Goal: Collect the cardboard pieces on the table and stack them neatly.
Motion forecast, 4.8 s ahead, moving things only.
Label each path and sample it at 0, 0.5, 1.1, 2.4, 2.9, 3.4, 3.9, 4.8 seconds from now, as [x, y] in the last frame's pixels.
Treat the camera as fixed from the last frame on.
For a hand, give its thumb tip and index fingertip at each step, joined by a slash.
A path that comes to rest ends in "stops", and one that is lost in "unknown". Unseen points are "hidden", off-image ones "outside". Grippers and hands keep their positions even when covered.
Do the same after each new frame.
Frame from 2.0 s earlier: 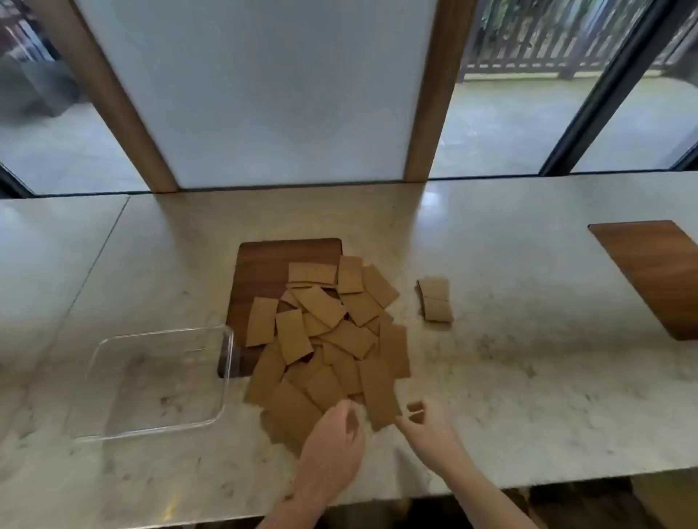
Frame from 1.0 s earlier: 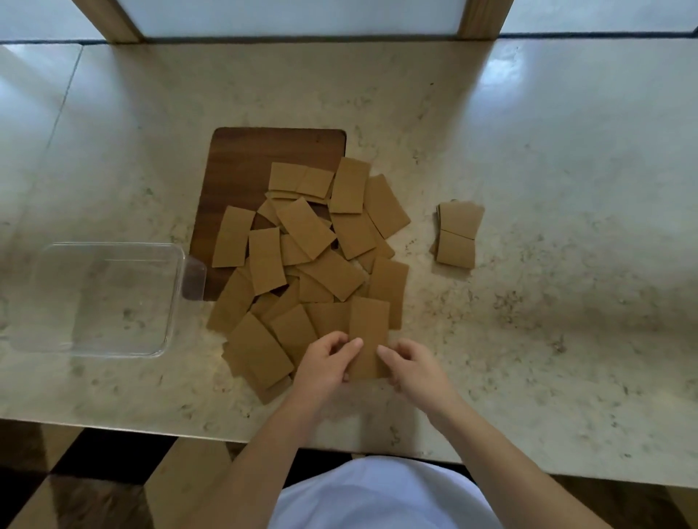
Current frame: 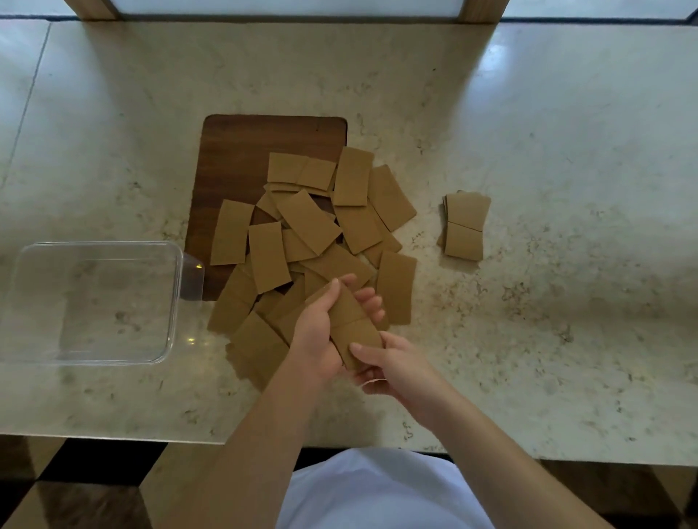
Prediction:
brown cardboard piece: [351, 325] [313, 325] [302, 342] [338, 349] hidden hidden hidden hidden
stack of brown cardboard pieces: hidden hidden hidden hidden [343, 341] [335, 345] [344, 339] [305, 327]
brown cardboard piece: [351, 315] [364, 318] [359, 350] [360, 349] hidden hidden hidden hidden
left hand: [340, 283]/[358, 284] [281, 282]/[321, 280] [291, 282]/[330, 297] [337, 304]/[383, 313] [330, 294]/[368, 301] [318, 298]/[353, 305] [322, 291]/[352, 296] [280, 287]/[316, 284]
right hand: [349, 344]/[346, 350] [362, 326]/[371, 302] [365, 339]/[376, 340] [344, 336]/[356, 298] [385, 291]/[405, 245] [394, 304]/[411, 287] [419, 304]/[415, 311] [332, 275]/[361, 256]

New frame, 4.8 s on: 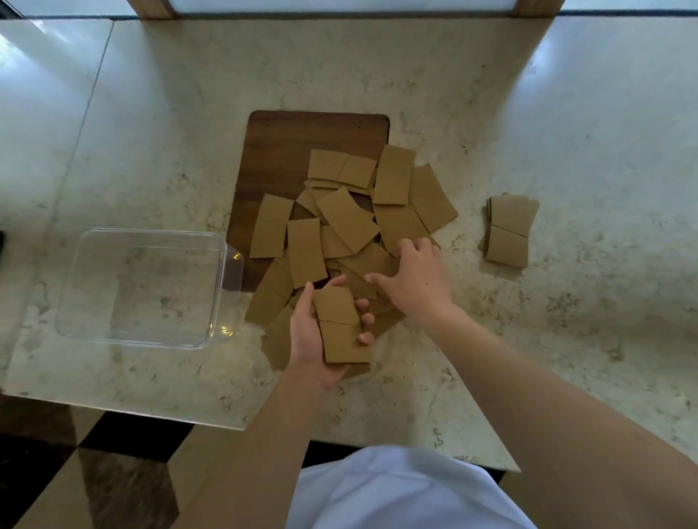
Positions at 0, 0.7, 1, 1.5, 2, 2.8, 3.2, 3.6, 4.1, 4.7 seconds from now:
stack of brown cardboard pieces: [340, 324] [354, 342] [358, 353] [356, 351] [357, 338] [325, 329] [320, 331] [314, 337] [323, 331] [325, 328]
brown cardboard piece: [371, 264] [396, 295] [373, 314] [373, 308] [371, 307] hidden hidden hidden hidden hidden
brown cardboard piece: hidden hidden hidden hidden hidden [365, 272] [362, 282] [369, 261] [358, 305] [343, 311]
left hand: [317, 283]/[353, 282] [341, 290]/[383, 300] [343, 285]/[395, 305] [344, 287]/[390, 301] [338, 281]/[360, 284] [293, 286]/[333, 283] [294, 293]/[329, 285] [291, 296]/[325, 290] [303, 289]/[339, 288] [328, 280]/[317, 270]
right hand: [367, 273]/[397, 256] [411, 265]/[389, 264] [389, 283]/[389, 271] [382, 293]/[375, 278] [399, 292]/[390, 325] [358, 275]/[392, 258] [375, 287]/[333, 271] [374, 277]/[373, 260] [357, 300]/[361, 282] [347, 335]/[349, 340]

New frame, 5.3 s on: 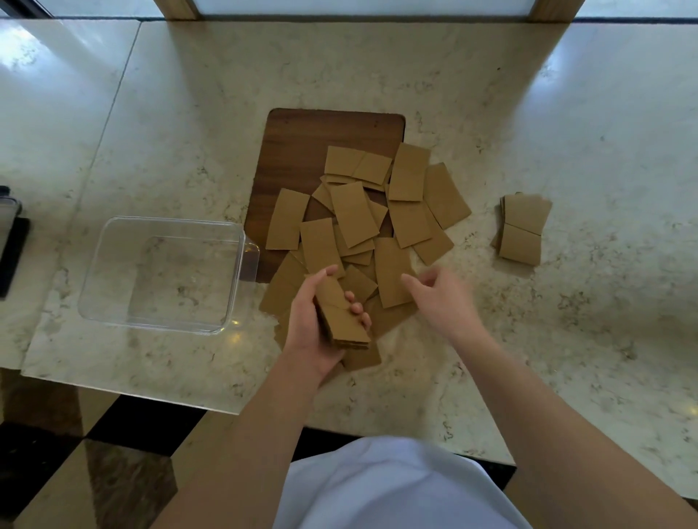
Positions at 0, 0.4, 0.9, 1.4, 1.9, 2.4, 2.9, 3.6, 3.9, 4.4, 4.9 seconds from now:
stack of brown cardboard pieces: [341, 313] [344, 321] [362, 331] [355, 329] [332, 315] [296, 322] [295, 315] [319, 307] [333, 307] [298, 326] [295, 329]
brown cardboard piece: [393, 272] [380, 268] [390, 280] [376, 306] hidden hidden hidden hidden hidden hidden hidden
brown cardboard piece: [321, 247] [321, 247] [321, 247] [321, 247] [321, 247] [315, 251] [336, 253] [363, 287] hidden hidden hidden
left hand: [336, 274]/[345, 270] [335, 284]/[357, 282] [349, 278]/[362, 276] [360, 301]/[351, 276] [334, 284]/[333, 268] [256, 274]/[296, 279] [262, 268]/[296, 272] [353, 289]/[346, 261] [344, 281]/[331, 258] [288, 284]/[300, 281] [272, 289]/[297, 283]
right hand: [404, 272]/[418, 284] [380, 275]/[398, 273] [404, 285]/[407, 285] [373, 309]/[380, 317] [348, 318]/[360, 318] [317, 258]/[344, 253] [334, 257]/[339, 252] [387, 275]/[400, 262] [346, 309]/[361, 314] [349, 309]/[356, 270] [351, 331]/[360, 305]

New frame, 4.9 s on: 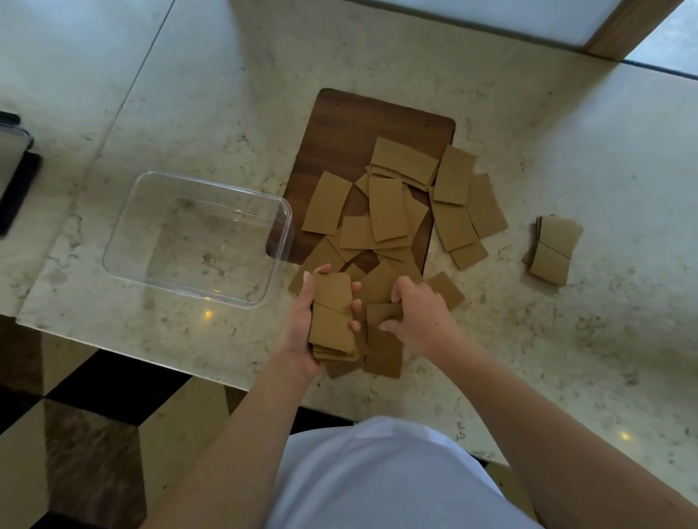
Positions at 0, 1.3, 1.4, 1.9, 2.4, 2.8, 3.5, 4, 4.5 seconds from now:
stack of brown cardboard pieces: [333, 315] [392, 344] [392, 345] [379, 350] [350, 336] [351, 329] [388, 335] [400, 355] [387, 352]
brown cardboard piece: [383, 339] [444, 315] [442, 315] [393, 348] hidden hidden hidden hidden hidden
brown cardboard piece: [377, 284] [377, 284] [377, 284] [377, 284] [377, 284] [395, 282] [443, 323] [441, 379] [396, 342]
left hand: [317, 272]/[340, 269] [413, 317]/[410, 293] [412, 310]/[410, 294] [398, 308]/[411, 309] [344, 290]/[359, 290] [342, 283]/[356, 284] [395, 288]/[406, 289] [435, 313]/[433, 310] [409, 320]/[414, 304]
right hand: [380, 325]/[394, 301] [420, 313]/[454, 291] [420, 311]/[450, 281] [380, 334]/[381, 293] [376, 303]/[372, 264] [390, 303]/[407, 293] [437, 312]/[434, 321] [436, 371]/[444, 363] [393, 315]/[414, 300]

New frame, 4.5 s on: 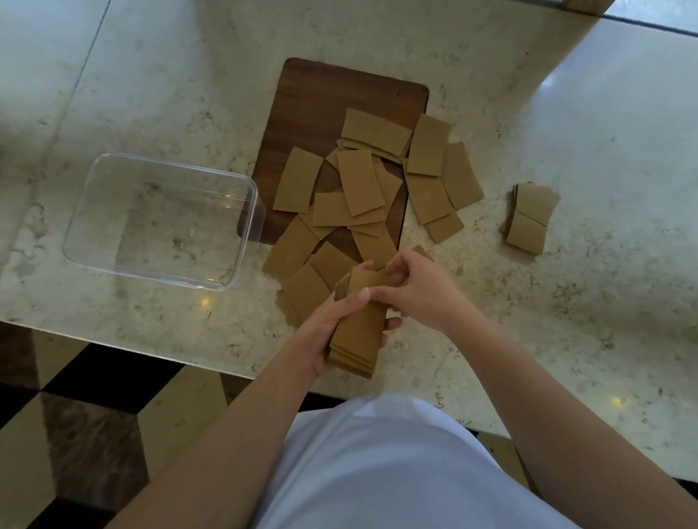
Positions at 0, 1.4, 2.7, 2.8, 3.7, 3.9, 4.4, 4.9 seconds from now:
stack of brown cardboard pieces: [358, 327] [291, 324] [258, 342] [261, 342] [283, 340] [274, 348] [268, 352] [292, 328]
brown cardboard piece: [334, 265] [327, 292] hidden hidden hidden hidden hidden hidden
brown cardboard piece: [306, 290] hidden [298, 299] [297, 300] [283, 336] hidden hidden hidden
brown cardboard piece: hidden hidden hidden hidden [278, 294] [278, 294] [280, 299] [295, 310]
left hand: [377, 294]/[385, 279] [275, 283]/[291, 275] [269, 314]/[259, 304] [270, 313]/[257, 303] [292, 320]/[302, 288] [289, 331]/[306, 301] [282, 325]/[292, 306] [272, 279]/[302, 275]
right hand: [363, 291]/[385, 274] [359, 280]/[351, 287] [296, 321]/[319, 292] [297, 322]/[318, 296] [283, 329]/[312, 325] [316, 292]/[332, 293] [311, 308]/[323, 287] [341, 299]/[347, 292]

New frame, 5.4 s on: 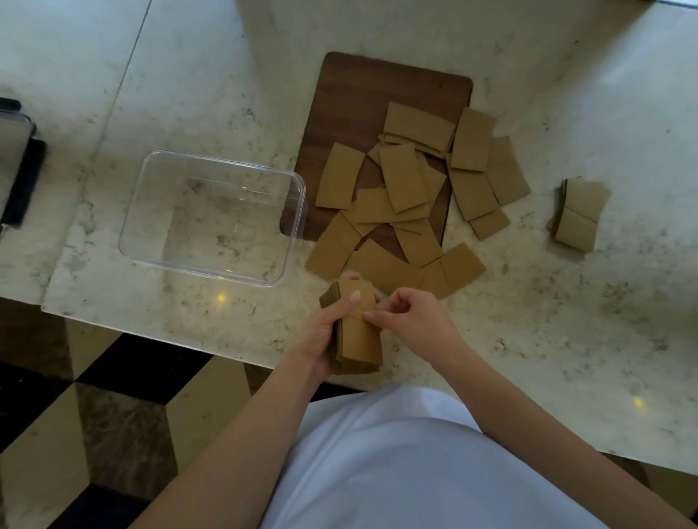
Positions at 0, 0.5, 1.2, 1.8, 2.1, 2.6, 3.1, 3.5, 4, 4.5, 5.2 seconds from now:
stack of brown cardboard pieces: [354, 326] [352, 324] [369, 328] [405, 344] [411, 348] [414, 324] [432, 298] [449, 315] [419, 324] [415, 322] [436, 322]
brown cardboard piece: [383, 266] [379, 264] [413, 283] [440, 291] [450, 300] [463, 286] [495, 271] [504, 292] hidden hidden hidden
brown cardboard piece: [449, 273] [449, 273] [449, 273] [449, 273] [449, 273] [449, 273] [449, 273] [449, 273] [429, 274] [443, 295] [457, 279]
left hand: [365, 296]/[366, 280] [343, 278]/[358, 279] [379, 288]/[379, 282] [420, 317]/[421, 301] [429, 316]/[429, 304] [427, 281]/[426, 278] [470, 272]/[452, 244] [477, 292]/[463, 268] [433, 282]/[428, 276] [426, 273]/[421, 276] [450, 274]/[455, 278]
right hand: [363, 313]/[381, 316] [381, 283]/[402, 256] [409, 279]/[409, 278] [425, 290]/[427, 281] [437, 281]/[428, 289] [438, 296]/[433, 297] [459, 285]/[451, 332] [493, 285]/[474, 300] [457, 272]/[463, 257] [448, 293]/[451, 287] [487, 262]/[490, 262]

